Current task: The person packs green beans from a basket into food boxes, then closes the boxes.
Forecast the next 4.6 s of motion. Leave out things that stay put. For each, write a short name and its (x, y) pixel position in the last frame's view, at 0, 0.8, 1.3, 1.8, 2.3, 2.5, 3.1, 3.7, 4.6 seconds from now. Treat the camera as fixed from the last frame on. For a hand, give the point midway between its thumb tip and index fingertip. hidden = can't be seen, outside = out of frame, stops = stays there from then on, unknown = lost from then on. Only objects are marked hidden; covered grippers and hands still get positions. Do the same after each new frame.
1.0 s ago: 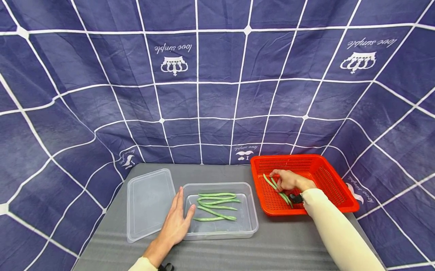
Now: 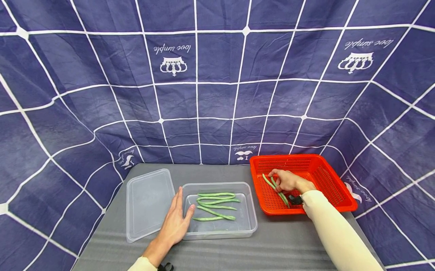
green bean: (281, 192) (280, 189) (278, 188) (277, 188) (274, 186) (273, 186) (265, 185) (254, 190) (239, 202)
right hand: (274, 187) (273, 183) (271, 182) (269, 180) (266, 178) (264, 178) (258, 182) (248, 189) (234, 202)

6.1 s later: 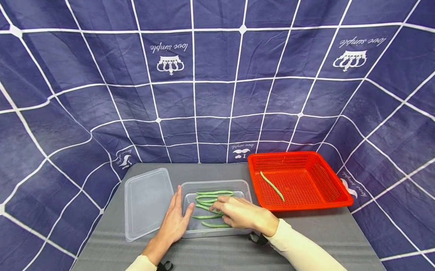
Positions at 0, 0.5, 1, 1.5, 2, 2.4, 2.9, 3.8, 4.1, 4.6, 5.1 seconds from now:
right hand: (216, 217) (222, 211) (238, 196) (256, 177) (265, 175) (269, 181) (269, 185) stops

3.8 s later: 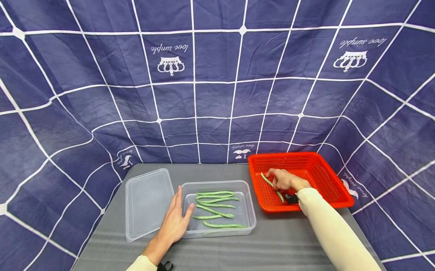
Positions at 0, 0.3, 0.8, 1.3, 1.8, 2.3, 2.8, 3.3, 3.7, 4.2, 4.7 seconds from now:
green bean: (274, 187) (275, 185) (274, 183) (274, 183) (271, 187) (263, 188) (246, 194) (235, 199) (231, 202) (225, 207) (221, 213)
right hand: (272, 185) (273, 184) (274, 184) (272, 184) (268, 189) (261, 193) (246, 198) (236, 203) (231, 206) (226, 210) (222, 214)

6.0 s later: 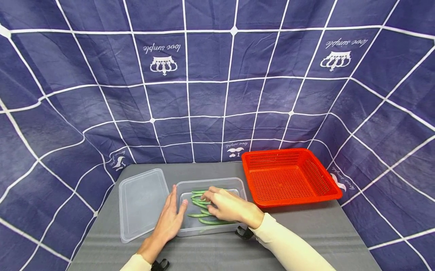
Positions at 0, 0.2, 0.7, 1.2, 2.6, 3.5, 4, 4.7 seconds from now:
translucent plastic lid: (143, 204) (143, 204) (143, 204) (143, 204) (140, 196) (135, 171) (144, 162) (170, 160)
left hand: (176, 195) (173, 194) (149, 190) (127, 195) (118, 189) (105, 176) (113, 168) (134, 171)
right hand: (200, 206) (192, 202) (168, 194) (155, 187) (147, 190) (155, 168) (166, 159) (189, 157)

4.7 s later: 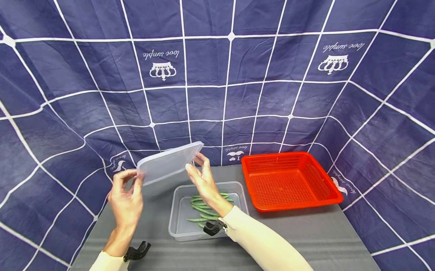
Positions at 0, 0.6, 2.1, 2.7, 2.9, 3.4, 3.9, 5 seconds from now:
translucent plastic lid: (169, 163) (186, 179) (192, 201) (202, 198) (202, 196) (204, 195) (205, 203) (208, 206)
left hand: (133, 175) (153, 189) (148, 184) (159, 197) (160, 197) (163, 204) (164, 212) (167, 215)
right hand: (188, 160) (212, 166) (220, 185) (233, 177) (232, 179) (234, 192) (231, 207) (233, 218)

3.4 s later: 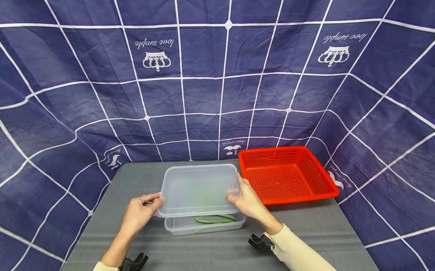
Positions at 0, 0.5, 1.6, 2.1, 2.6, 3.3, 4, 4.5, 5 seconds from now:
translucent plastic lid: (200, 190) (201, 198) (204, 201) stops
left hand: (158, 199) (160, 208) (163, 210) (163, 212) (169, 202) (185, 193) (185, 192) (189, 198) (191, 199)
right hand: (230, 187) (227, 202) (229, 213) (229, 214) (225, 200) (220, 188) (219, 188) (219, 193) (217, 195)

